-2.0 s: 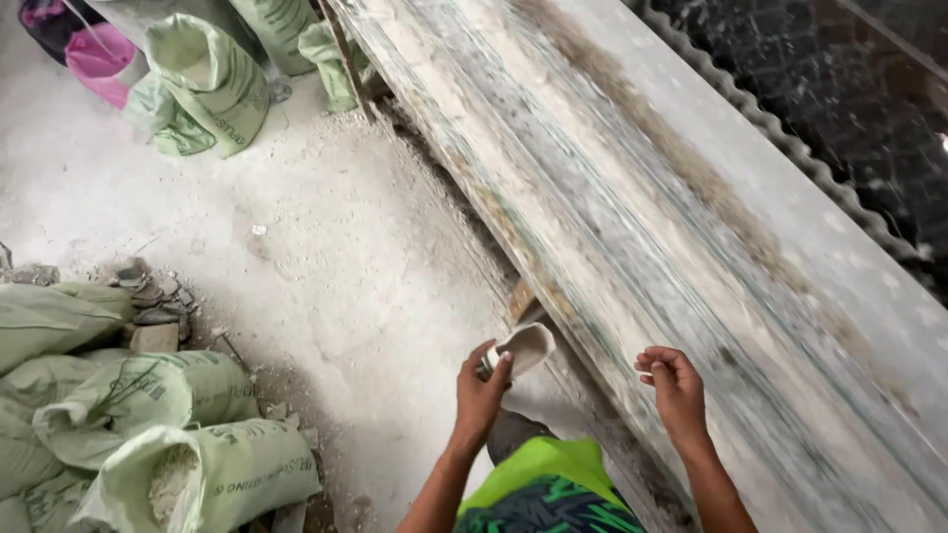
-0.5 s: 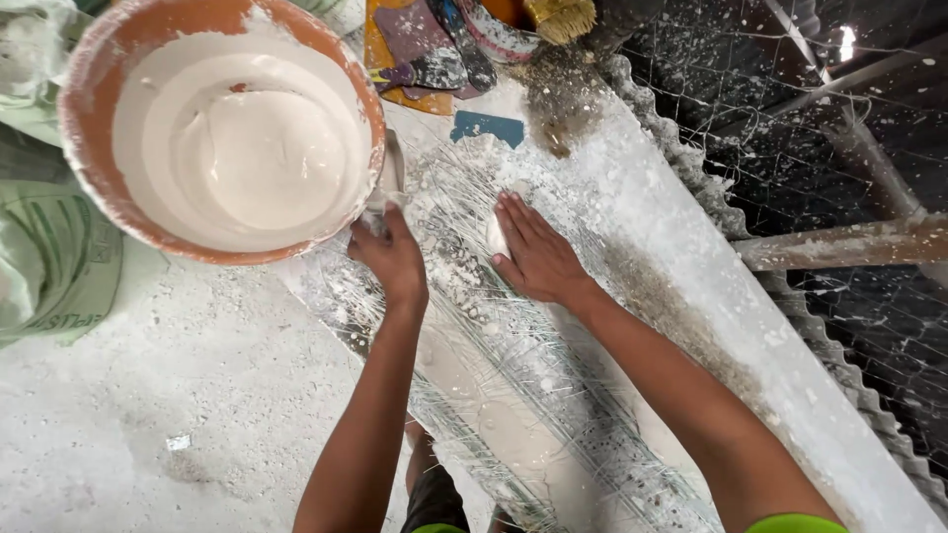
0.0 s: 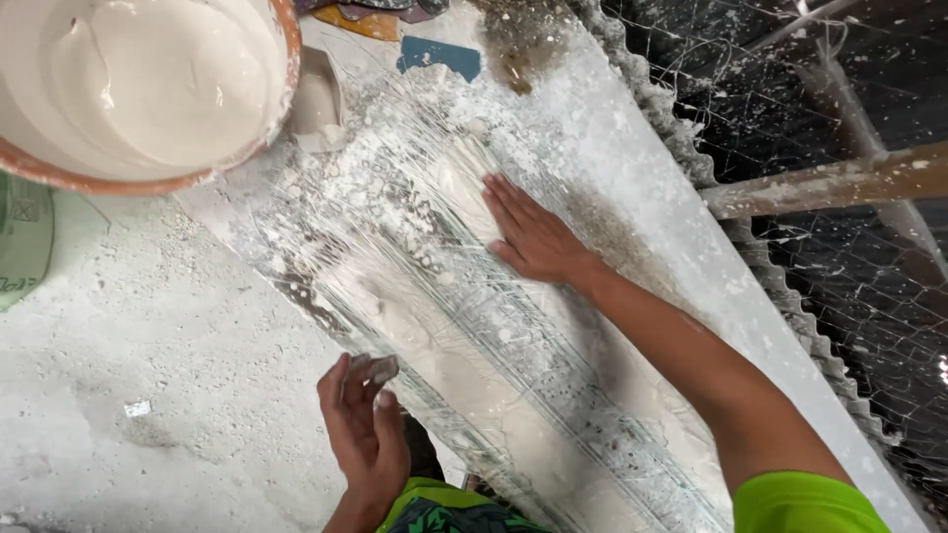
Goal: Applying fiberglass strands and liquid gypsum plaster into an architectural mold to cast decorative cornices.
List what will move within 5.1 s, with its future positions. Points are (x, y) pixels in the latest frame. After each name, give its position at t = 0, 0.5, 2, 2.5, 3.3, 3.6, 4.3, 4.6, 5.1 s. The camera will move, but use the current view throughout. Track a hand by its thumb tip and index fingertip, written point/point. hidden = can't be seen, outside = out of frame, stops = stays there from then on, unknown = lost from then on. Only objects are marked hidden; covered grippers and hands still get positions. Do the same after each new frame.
left hand: (384, 394)/(347, 354) outside outside outside outside outside outside outside outside
right hand: (490, 242)/(486, 187) (640, 446)/(636, 399) outside outside outside outside outside outside outside/(599, 501)

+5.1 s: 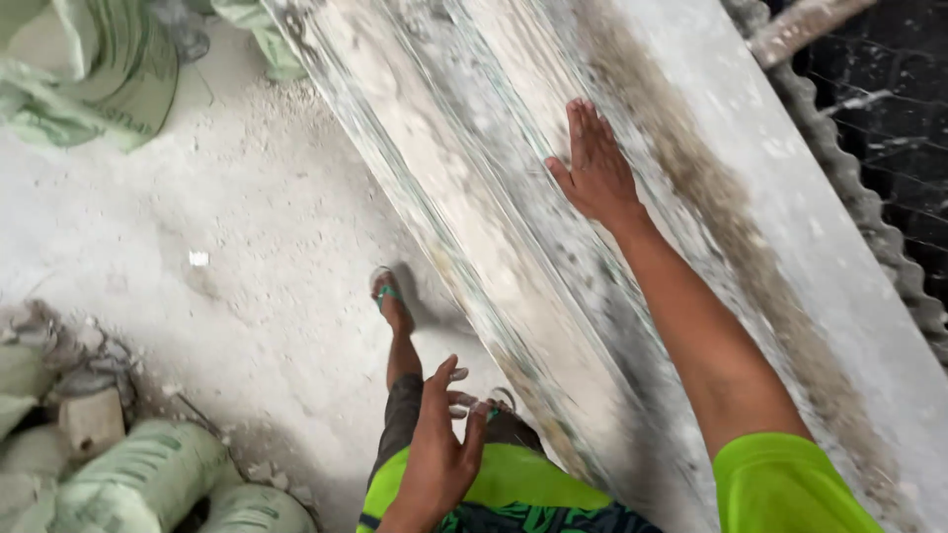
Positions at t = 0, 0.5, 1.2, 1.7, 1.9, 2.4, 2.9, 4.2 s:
left hand: (482, 412)/(454, 361) (310, 90)/(289, 60) (309, 42)/(296, 21) (266, 33)/(249, 4) (236, 27)/(221, 6) (221, 54)/(206, 36) (222, 57)/(210, 37) (233, 77)/(213, 51)
right hand: (548, 153)/(574, 96) outside outside (414, 40)/(445, 8) (323, 55)/(332, 4) (294, 7)/outside outside (336, 29)/outside

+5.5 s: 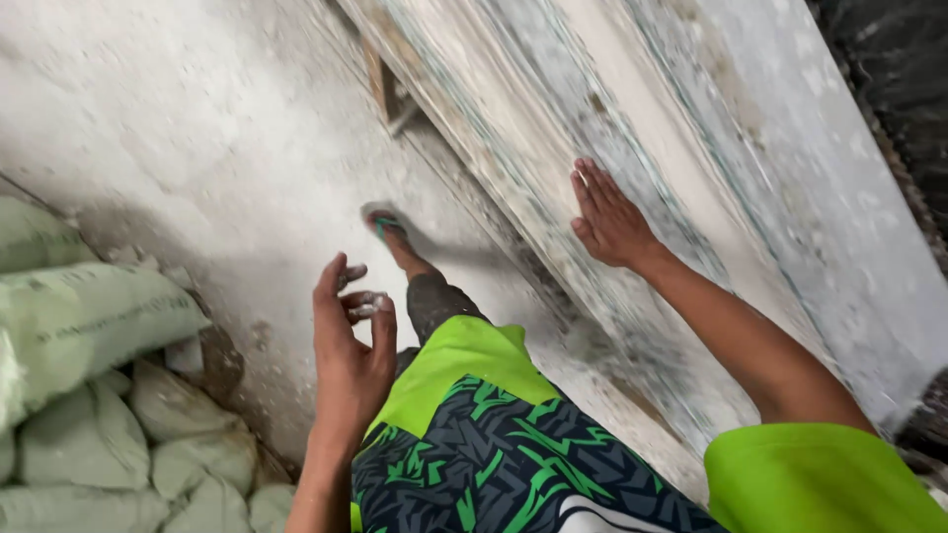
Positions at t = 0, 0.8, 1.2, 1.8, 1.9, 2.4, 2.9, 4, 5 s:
left hand: (386, 303)/(339, 258) outside/(653, 494) outside outside outside outside outside (403, 378)/(371, 342) outside
right hand: (573, 220)/(574, 175) (750, 444)/(743, 401) (785, 505)/(783, 465) (740, 456)/(747, 426) (778, 491)/(781, 459) (735, 461)/(749, 435) (643, 407)/(654, 364) (402, 157)/(413, 93) outside

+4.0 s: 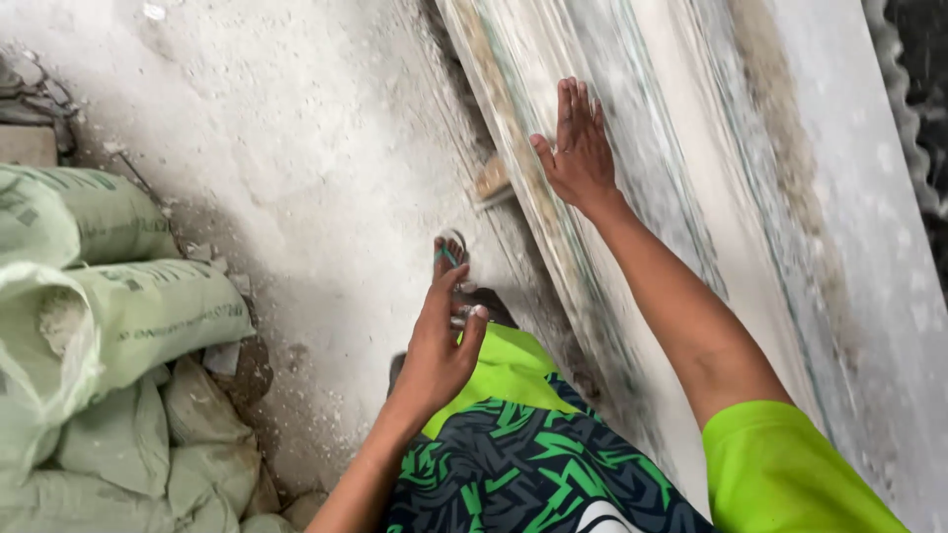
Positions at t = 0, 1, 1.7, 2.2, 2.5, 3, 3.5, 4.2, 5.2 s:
left hand: (482, 313)/(464, 268) outside outside outside outside outside outside outside (539, 172)/(551, 196)
right hand: (530, 138)/(564, 83) outside outside outside outside outside outside outside (476, 149)/(507, 171)

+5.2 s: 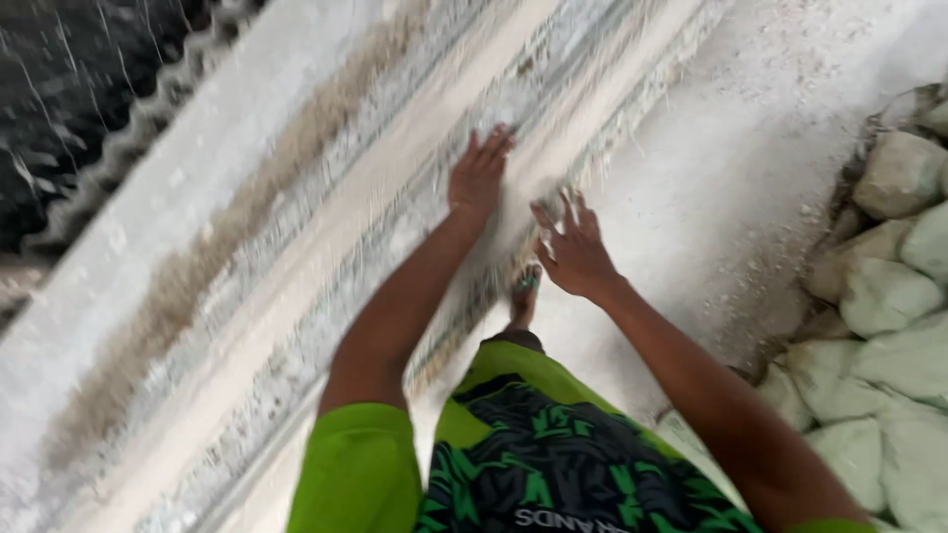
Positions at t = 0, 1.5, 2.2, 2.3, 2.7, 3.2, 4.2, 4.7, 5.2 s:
left hand: (494, 178)/(506, 152) outside outside outside outside outside outside outside outside
right hand: (535, 244)/(535, 202) outside outside outside outside outside outside outside outside

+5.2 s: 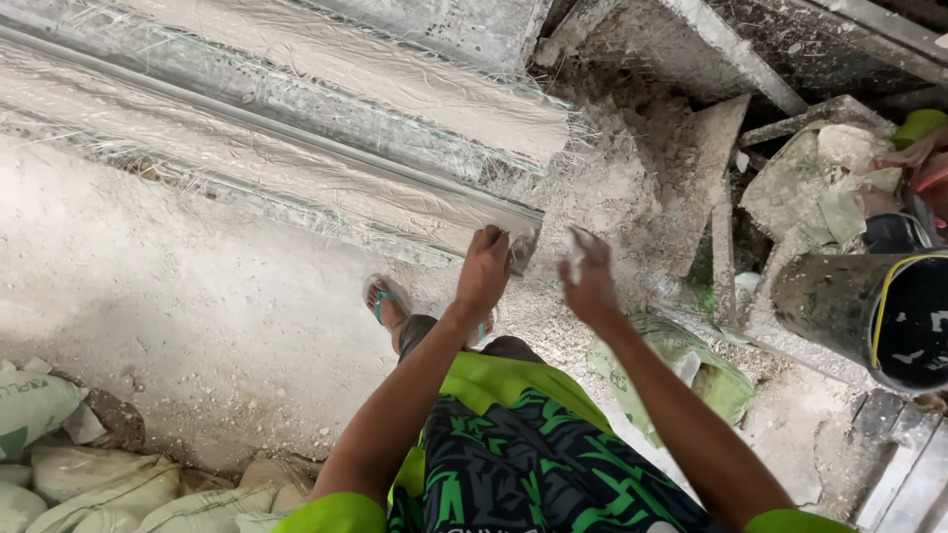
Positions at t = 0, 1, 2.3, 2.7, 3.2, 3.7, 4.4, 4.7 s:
left hand: (511, 252)/(515, 241) (501, 282)/(503, 253) (340, 199)/(315, 181) (256, 159)/(236, 140) (116, 93)/(97, 76) outside outside outside
right hand: (561, 258)/(570, 228) (524, 241)/(543, 225) (335, 158)/(304, 125) (258, 131)/(225, 91) (109, 61)/(66, 17) (3, 14)/outside outside outside

